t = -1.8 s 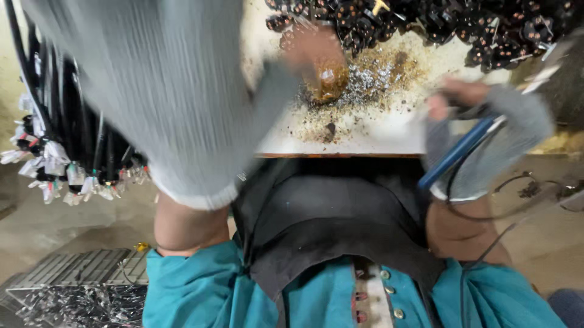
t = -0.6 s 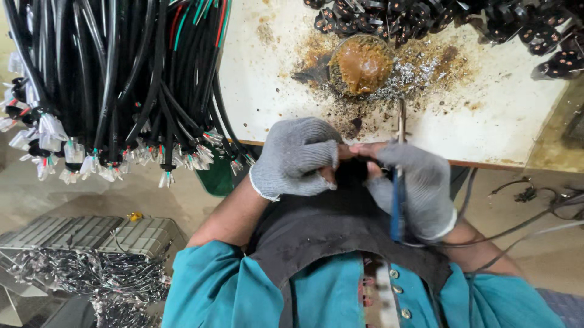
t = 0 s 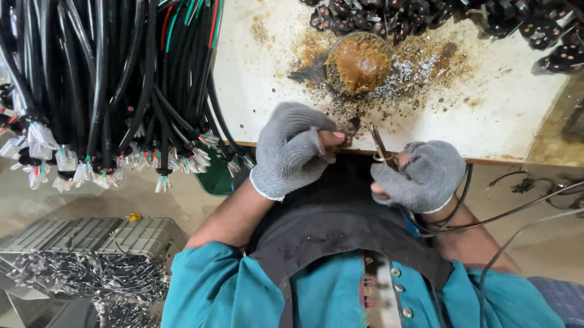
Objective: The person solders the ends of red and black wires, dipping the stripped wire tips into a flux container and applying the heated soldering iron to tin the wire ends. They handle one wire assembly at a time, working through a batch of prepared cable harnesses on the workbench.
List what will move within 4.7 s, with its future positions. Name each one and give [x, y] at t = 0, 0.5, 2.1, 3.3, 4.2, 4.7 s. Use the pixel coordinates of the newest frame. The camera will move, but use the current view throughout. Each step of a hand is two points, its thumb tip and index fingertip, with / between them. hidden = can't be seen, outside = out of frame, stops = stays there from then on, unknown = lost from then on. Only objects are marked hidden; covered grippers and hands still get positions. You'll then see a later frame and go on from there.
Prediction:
blue-handled soldering iron: [392, 173] [382, 176] [406, 162] [421, 126] [456, 165] [446, 158]
round black connector with copper terminals: [348, 138] [354, 125] hidden [370, 116] [370, 122] [370, 122]
left hand: [332, 148]/[341, 136] [344, 147]/[354, 128] [311, 146]/[311, 134] [209, 83]/[198, 84] [332, 192]/[326, 177] [326, 183]/[330, 167]
right hand: [370, 185]/[376, 176] [363, 181]/[397, 177] [369, 137]/[372, 134] [366, 123]/[396, 128] [384, 168]/[390, 151] [379, 171]/[392, 147]

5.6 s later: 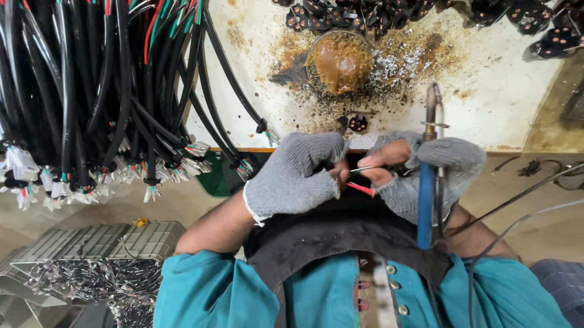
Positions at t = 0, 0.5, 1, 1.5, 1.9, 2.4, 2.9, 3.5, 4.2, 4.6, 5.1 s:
blue-handled soldering iron: [429, 164] [426, 155] [439, 140] [415, 126] [415, 150] [406, 182] [394, 180] [393, 180] [396, 185] [388, 179] [391, 180]
black cable with red, green and black wires: [345, 178] [338, 162] [284, 110] [289, 72] [328, 139] [346, 138] [344, 135] stops
left hand: [346, 175]/[340, 174] [345, 171]/[343, 160] [300, 119]/[291, 121] [315, 71]/[294, 76] [341, 146]/[319, 138] [347, 146]/[335, 134] [347, 141]/[337, 128] [341, 138]/[336, 130] [343, 143]/[338, 127] [342, 142]/[335, 127] [343, 144]/[334, 128]
right hand: [370, 170]/[378, 163] [367, 160]/[389, 145] [376, 133]/[401, 132] [358, 125]/[377, 138] [366, 147]/[378, 134] [378, 184]/[387, 163] [375, 181]/[375, 166] [377, 179]/[372, 164] [376, 181]/[378, 168] [375, 185]/[365, 167] [374, 188]/[366, 167]

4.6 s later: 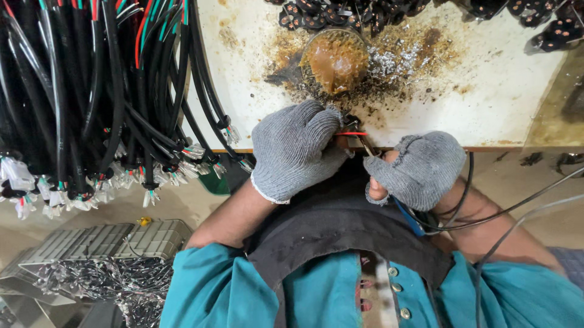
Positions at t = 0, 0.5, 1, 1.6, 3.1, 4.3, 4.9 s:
blue-handled soldering iron: [388, 178] [390, 179] [416, 171] [430, 140] [426, 153] [427, 154] [456, 154]
black cable with red, green and black wires: [339, 134] [341, 135] [346, 134] [348, 137] [353, 157] [346, 152] [281, 124]
round black connector with copper terminals: [349, 122] [349, 122] [349, 122] [349, 122] [358, 143] [356, 118] [289, 71]
left hand: [340, 144]/[333, 129] [342, 145]/[332, 130] [348, 141]/[341, 127] [348, 146]/[338, 133] [348, 169]/[342, 155] [348, 161]/[344, 148] [317, 118]/[297, 131]
right hand: [375, 184]/[364, 166] [374, 187]/[366, 166] [391, 162]/[397, 150] [389, 145]/[416, 115] [379, 147]/[391, 151] [370, 151]/[381, 151] [387, 147]/[398, 142]

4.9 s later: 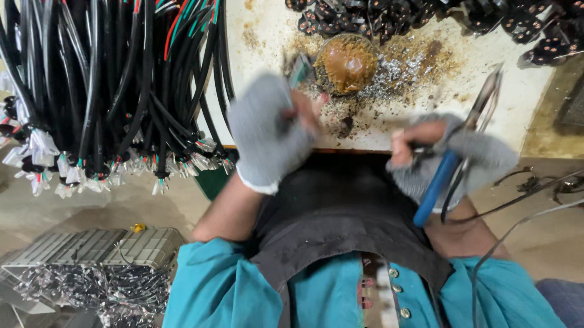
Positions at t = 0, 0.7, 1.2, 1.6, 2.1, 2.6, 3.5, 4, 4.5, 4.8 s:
blue-handled soldering iron: [455, 150] [446, 138] [427, 168] [394, 160] [399, 143] [402, 146] [385, 178] [391, 179] stops
black cable with red, green and black wires: [290, 112] [291, 70] [326, 163] [345, 183] [347, 135] [348, 134] [345, 133] stops
round black connector with copper terminals: [301, 62] [296, 22] [353, 140] [361, 147] [353, 125] stops
left hand: [324, 109]/[305, 120] [316, 61]/[301, 64] [345, 181]/[331, 173] [352, 191]/[336, 179] [342, 140]/[339, 127] [346, 133]/[344, 128] [346, 134]/[343, 126] [346, 132]/[344, 127] [345, 134]/[346, 126] [347, 140]/[347, 126]
right hand: [389, 143]/[401, 139] [388, 126]/[403, 132] [385, 138]/[378, 143] [369, 145]/[366, 139] [362, 136]/[372, 131] [360, 160]/[376, 138] [373, 179]/[374, 175] stops

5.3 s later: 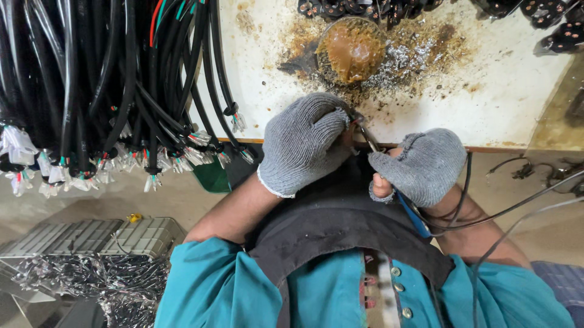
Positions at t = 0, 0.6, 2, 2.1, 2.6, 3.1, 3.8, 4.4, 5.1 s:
blue-handled soldering iron: [392, 178] [398, 177] [421, 152] [419, 147] [464, 132] [418, 142] [458, 142] [414, 145] [413, 137]
left hand: [350, 129]/[347, 121] [350, 129]/[346, 121] [347, 129]/[345, 123] [348, 134]/[345, 124] [351, 133]/[350, 119] [357, 136]/[352, 121] [352, 128]/[348, 121] [349, 132]/[348, 120] [329, 146]/[331, 125]
right hand: [374, 177]/[374, 164] [375, 175]/[381, 163] [378, 148]/[398, 137] [381, 135]/[391, 136] [394, 120]/[431, 106] [380, 132]/[390, 135] [389, 128]/[396, 118] [372, 121]/[379, 111] [366, 130]/[370, 119]

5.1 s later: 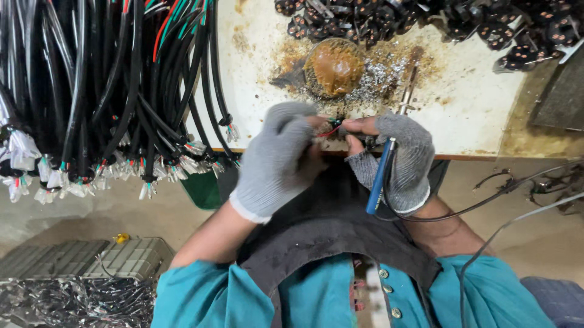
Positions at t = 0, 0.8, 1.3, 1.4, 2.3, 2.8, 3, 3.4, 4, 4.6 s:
blue-handled soldering iron: [391, 141] [549, 105] [540, 82] [541, 86] [414, 155] [431, 155] [403, 173] [410, 180] [383, 179] [379, 183]
round black connector with metal pin: hidden hidden [510, 44] [508, 46] [355, 145] [356, 160] [349, 161] [335, 135] [349, 129] [348, 134]
left hand: [315, 151]/[316, 130] [397, 242]/[403, 238] [339, 185]/[348, 170] [337, 188]/[345, 172] [356, 162]/[349, 143] [333, 172]/[354, 149] [329, 172]/[352, 147] [338, 142]/[336, 124] [344, 139]/[353, 122] [334, 138]/[351, 116]
right hand: [349, 136]/[352, 125] [482, 81]/[525, 59] [499, 72]/[521, 66] [502, 66]/[516, 59] [362, 145]/[366, 142] [370, 157]/[385, 140] [368, 162]/[364, 148] [369, 173]/[383, 153] [367, 185]/[375, 187] [356, 183]/[395, 183]

